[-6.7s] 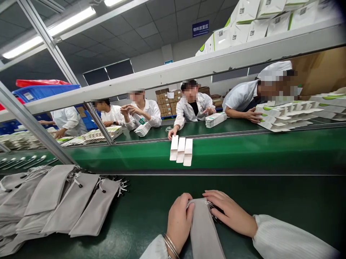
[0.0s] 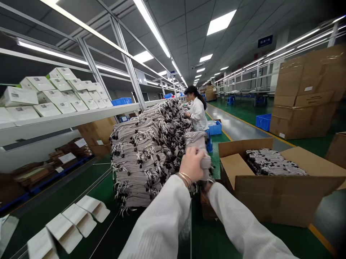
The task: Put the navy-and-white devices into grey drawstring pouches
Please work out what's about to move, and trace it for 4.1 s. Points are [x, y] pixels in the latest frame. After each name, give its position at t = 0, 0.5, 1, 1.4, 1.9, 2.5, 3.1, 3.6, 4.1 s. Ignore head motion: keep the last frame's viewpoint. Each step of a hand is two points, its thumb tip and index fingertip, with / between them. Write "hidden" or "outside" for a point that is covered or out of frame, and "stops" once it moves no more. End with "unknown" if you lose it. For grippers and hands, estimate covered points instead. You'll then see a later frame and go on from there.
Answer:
large bundle of grey pouches: [197, 155] [133, 233] [109, 242] [121, 218] [115, 224] [124, 216] hidden hidden hidden
left hand: [200, 168]/[205, 158] outside/[180, 222] [128, 217]/[116, 207] [148, 204]/[145, 189] [109, 231]/[114, 216] [135, 223]/[138, 199] outside unknown

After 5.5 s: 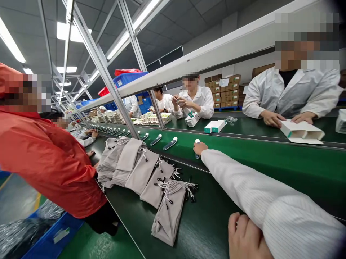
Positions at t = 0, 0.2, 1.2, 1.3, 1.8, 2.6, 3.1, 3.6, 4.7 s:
navy-and-white device: [170, 144] [170, 144] [170, 144] [170, 144] [170, 144] [170, 144] [204, 145] [326, 186] hidden
grey drawstring pouch: hidden hidden hidden hidden outside outside [291, 250] outside hidden
left hand: [260, 228]/[270, 236] [271, 238]/[271, 245] [331, 233]/[304, 232] [323, 219]/[295, 215] [291, 219]/[277, 207] [268, 233]/[278, 246] [264, 238]/[278, 251] [281, 235]/[281, 241] outside/[315, 254]
right hand: [194, 148]/[194, 146] [204, 149]/[196, 141] outside outside/[329, 203] unknown

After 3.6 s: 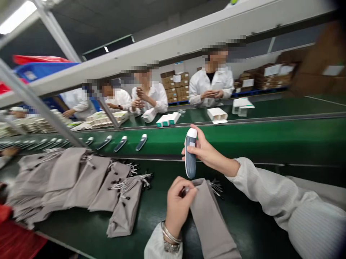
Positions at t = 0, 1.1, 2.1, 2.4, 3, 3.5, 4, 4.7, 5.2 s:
navy-and-white device: [141, 142] [141, 142] [141, 142] [141, 142] [141, 142] [165, 146] hidden hidden hidden
grey drawstring pouch: hidden outside [252, 191] [284, 192] hidden hidden hidden hidden hidden
grey drawstring pouch: [211, 219] [291, 211] [324, 185] [324, 185] hidden hidden hidden hidden hidden
grey drawstring pouch: hidden [209, 216] [209, 216] [209, 216] [209, 216] [201, 199] [205, 212] [202, 219] [284, 182]
left hand: [196, 190]/[196, 193] [212, 199]/[214, 192] [204, 201]/[211, 196] [196, 207]/[206, 198] [185, 192]/[187, 194] [186, 196]/[190, 200] [197, 198]/[198, 198] [174, 186]/[169, 190] [191, 185]/[190, 178]
right hand: [185, 149]/[191, 126] [279, 158]/[265, 161] [242, 184]/[233, 171] [281, 198]/[263, 184] [186, 150]/[184, 147] [175, 146]/[172, 135] [198, 168]/[203, 138] unknown

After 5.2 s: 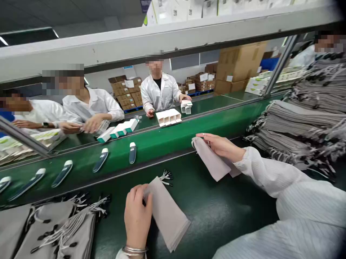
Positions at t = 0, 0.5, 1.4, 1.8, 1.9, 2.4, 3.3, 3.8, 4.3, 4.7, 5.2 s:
navy-and-white device: [132, 153] [132, 153] [148, 176] hidden hidden hidden hidden hidden hidden hidden hidden
navy-and-white device: [101, 160] [101, 160] [101, 160] [101, 160] [101, 160] [101, 160] [133, 151] hidden hidden hidden hidden
grey drawstring pouch: [212, 160] [222, 173] hidden hidden hidden hidden hidden hidden hidden hidden hidden
grey drawstring pouch: [168, 214] [168, 214] [162, 225] [153, 233] [164, 217] [202, 160] stops
grey drawstring pouch: hidden hidden hidden hidden hidden [169, 216] [166, 212] [164, 227] [195, 181] [249, 145] hidden
left hand: [150, 193]/[149, 186] [145, 196]/[147, 194] [156, 196]/[150, 200] [110, 201]/[110, 207] [124, 194]/[123, 194] [146, 193]/[148, 189] [145, 193]/[142, 200] [147, 189]/[145, 195] [149, 187]/[146, 182] [150, 192]/[150, 186] [144, 196]/[147, 199]
right hand: [203, 136]/[197, 137] [167, 147]/[165, 142] [146, 179]/[141, 162] [181, 184]/[189, 192] [186, 166]/[190, 178] [196, 140]/[195, 141] [134, 152]/[134, 134] [150, 173]/[144, 179] [211, 136]/[201, 147] [234, 117]/[227, 119] [179, 140]/[178, 140]

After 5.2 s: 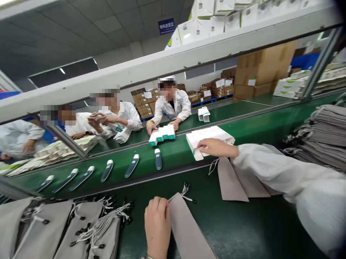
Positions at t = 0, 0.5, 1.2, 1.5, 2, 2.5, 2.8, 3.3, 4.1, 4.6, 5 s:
navy-and-white device: [158, 159] [153, 162] [166, 201] hidden hidden hidden hidden hidden hidden hidden hidden
navy-and-white device: [132, 165] [132, 165] [132, 165] [132, 165] [132, 165] [132, 165] [159, 153] [163, 176] hidden hidden hidden
grey drawstring pouch: [189, 230] [191, 234] [194, 242] [192, 248] [220, 187] [221, 195] stops
grey drawstring pouch: hidden hidden hidden hidden [192, 236] [192, 236] [189, 230] [194, 239] [222, 221] [257, 170] hidden
right hand: [201, 149]/[199, 148] [160, 161]/[155, 157] [173, 192]/[164, 183] [205, 206]/[207, 218] [210, 154]/[204, 155] [178, 166]/[178, 165] [160, 160]/[163, 153] [161, 173]/[161, 152] [240, 188]/[238, 203] [237, 145]/[236, 145] [176, 156]/[177, 153]

